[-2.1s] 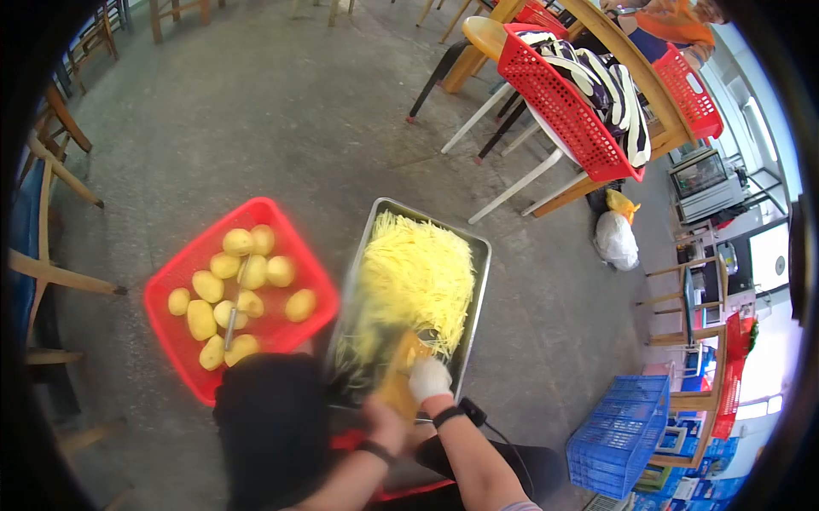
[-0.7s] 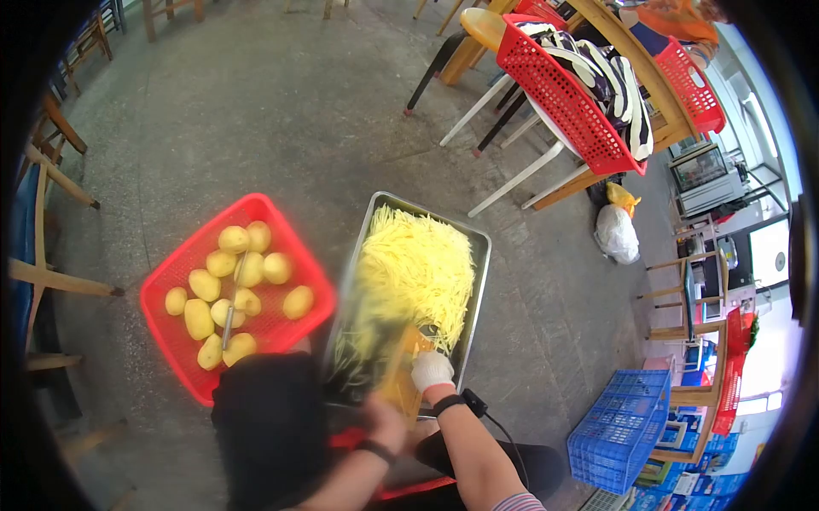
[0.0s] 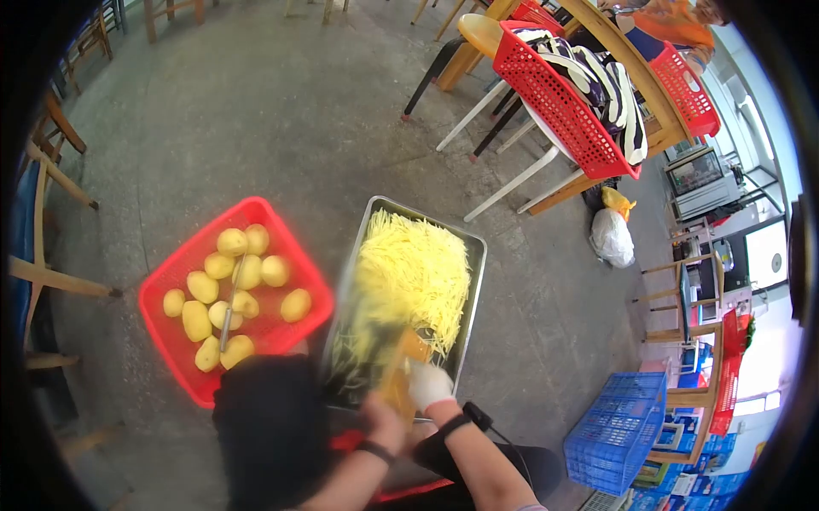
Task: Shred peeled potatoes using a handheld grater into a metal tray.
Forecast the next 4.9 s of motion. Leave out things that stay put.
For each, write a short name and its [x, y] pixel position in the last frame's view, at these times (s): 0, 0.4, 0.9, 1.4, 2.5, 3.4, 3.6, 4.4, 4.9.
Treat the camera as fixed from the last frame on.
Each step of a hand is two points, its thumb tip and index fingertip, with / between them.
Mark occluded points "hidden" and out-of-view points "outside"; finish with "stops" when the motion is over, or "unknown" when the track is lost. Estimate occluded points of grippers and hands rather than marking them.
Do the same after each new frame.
right hand: [411, 373]/[413, 372] [412, 368]/[415, 369] [406, 379]/[410, 379] [416, 359]/[418, 363] [411, 362]/[414, 359] [410, 373]/[413, 370] [412, 367]/[413, 364] [417, 353]/[420, 359] [409, 372]/[412, 371]

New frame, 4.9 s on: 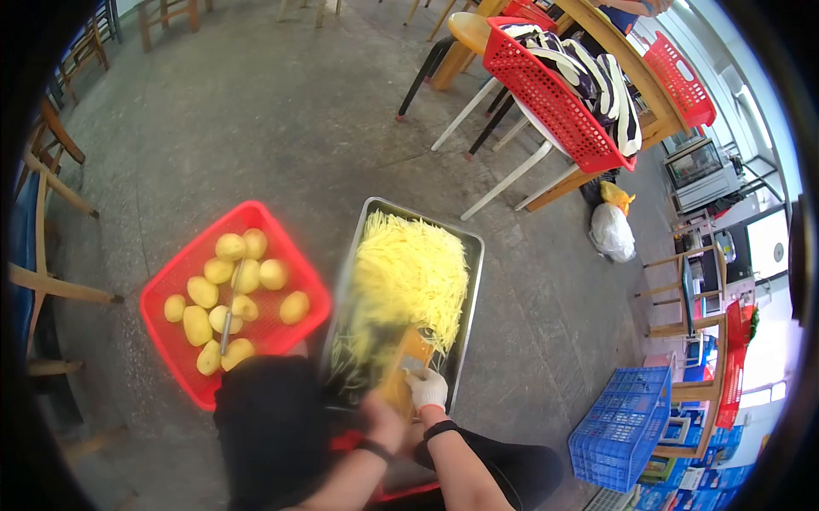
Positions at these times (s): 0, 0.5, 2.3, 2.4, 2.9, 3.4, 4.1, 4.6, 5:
wooden handheld grater: [404, 368] [404, 370] [381, 390] [394, 376] stops
kitchen knife: [230, 313] [230, 313] [230, 313] [230, 313] [230, 313] [232, 310] [236, 328] [302, 312] [370, 299]
left hand: [380, 383]/[387, 383] [378, 383]/[386, 383] [424, 386]/[426, 387] [476, 399]/[480, 393] [185, 361]/[188, 360] [214, 317]/[202, 315] [236, 345]/[240, 347] [286, 344]/[294, 349] [238, 258]/[225, 230]
right hand: [408, 371]/[411, 371] [413, 360]/[418, 360] [538, 388]/[533, 370] [527, 382]/[522, 365] [499, 368]/[494, 354] [497, 365]/[492, 354] [465, 360]/[459, 355] [279, 335]/[281, 345] [340, 316]/[332, 329]

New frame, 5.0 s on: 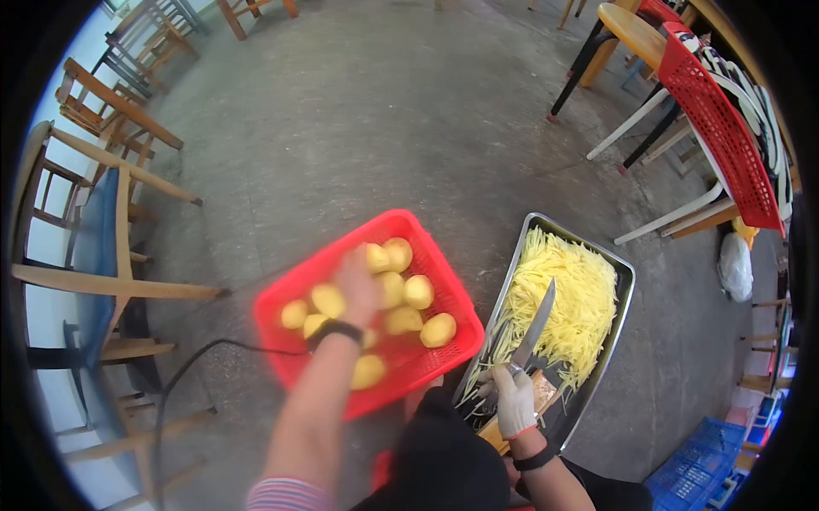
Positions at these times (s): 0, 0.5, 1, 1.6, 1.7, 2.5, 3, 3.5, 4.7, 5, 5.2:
kitchen knife: [530, 340] [511, 345] [504, 387] [413, 484] [400, 483] outside outside outside [399, 484] [402, 493] [407, 497]
large peeled potato: [374, 258] [368, 263] [404, 358] [319, 441] [319, 430] [316, 464] [305, 464] [316, 451] [302, 462] [313, 452] [317, 456]
left hand: [379, 273]/[365, 241] [374, 265]/[359, 254] [359, 323]/[403, 308] [256, 397]/[320, 394] [263, 386]/[312, 385] [274, 426]/[304, 425] [255, 424]/[297, 427] [277, 414]/[313, 409] [260, 424]/[302, 429] [275, 414]/[322, 413] [287, 417]/[336, 415]
right hand: [502, 364]/[489, 375] [496, 378]/[492, 385] [540, 442]/[540, 409] outside outside outside outside outside outside outside outside

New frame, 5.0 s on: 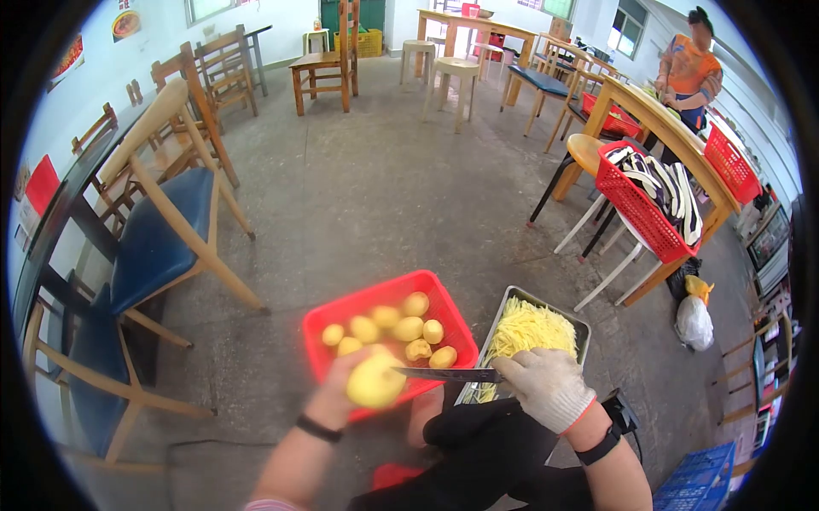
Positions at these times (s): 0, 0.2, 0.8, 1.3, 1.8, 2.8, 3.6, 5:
kitchen knife: [454, 374] [456, 382] [446, 375] [454, 373] [442, 381] [433, 381] [437, 371] [481, 278]
large peeled potato: [376, 382] [377, 389] [377, 373] [374, 370] [377, 367] [375, 358] [387, 375] [412, 370]
left hand: [361, 344]/[391, 351] [369, 347]/[397, 357] [365, 338]/[391, 345] [361, 336]/[386, 340] [354, 335]/[380, 331] [356, 328]/[374, 324] [369, 341]/[391, 340] [423, 348]/[409, 341]
right hand: [514, 380]/[508, 367] [513, 385]/[506, 370] [482, 385]/[482, 375] [502, 394]/[504, 377] [478, 405]/[485, 394] [455, 401]/[451, 409] [464, 385]/[467, 393] [495, 319]/[499, 308]

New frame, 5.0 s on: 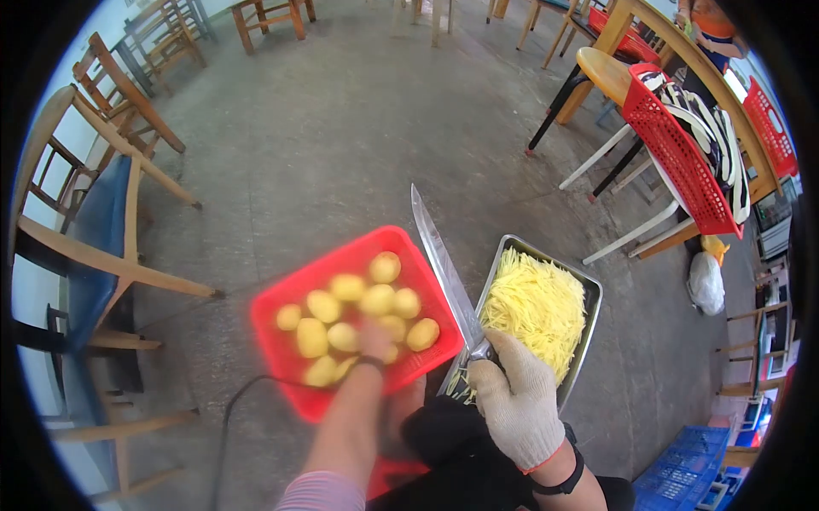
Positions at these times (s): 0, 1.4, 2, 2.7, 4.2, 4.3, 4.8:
kitchen knife: [453, 287] [304, 426] [370, 402] [351, 438] [321, 438] [326, 437] [337, 451]
blemished peeled potato: [386, 351] [289, 406] [295, 413] [267, 432] [290, 427] [303, 424] [300, 425]
left hand: [396, 327]/[378, 319] [305, 418]/[296, 395] [306, 427]/[294, 403] [233, 409]/[254, 401] [268, 407]/[291, 413] [270, 406]/[299, 403] [261, 411]/[303, 402]
right hand: [474, 367]/[482, 339] [367, 449]/[371, 438] [410, 425]/[419, 418] [387, 470]/[414, 460] [369, 473]/[396, 461] [371, 471]/[398, 459] [363, 475]/[386, 464]

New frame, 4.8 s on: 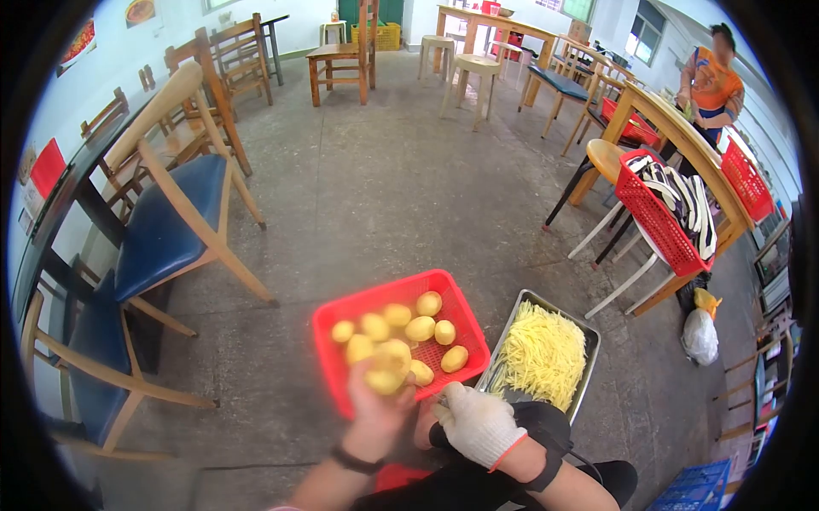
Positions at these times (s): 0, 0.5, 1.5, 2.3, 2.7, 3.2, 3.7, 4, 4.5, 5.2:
kitchen knife: [420, 387] [408, 369] [433, 369] [442, 363] [468, 354] [450, 354] [451, 353] [447, 354] hidden hidden
blemished peeled potato: [385, 374] [386, 376] [394, 377] [394, 362] [405, 359] [414, 353] [420, 349] [417, 354] [412, 360] [419, 348]
left hand: [364, 353]/[398, 350] [363, 353]/[397, 349] [379, 348]/[412, 349] [376, 338]/[404, 340] [390, 338]/[405, 335] [416, 349]/[425, 348] [415, 336]/[421, 339] [409, 341]/[418, 348] [401, 348]/[400, 354] [416, 335]/[419, 347]
right hand: [438, 406]/[454, 400] [453, 395]/[463, 386] [456, 396]/[477, 395] [456, 385]/[477, 384] [492, 372]/[504, 370] [470, 371]/[478, 371] [469, 366]/[474, 367] [462, 370]/[465, 370] [447, 369]/[450, 370] [445, 375]/[444, 375]

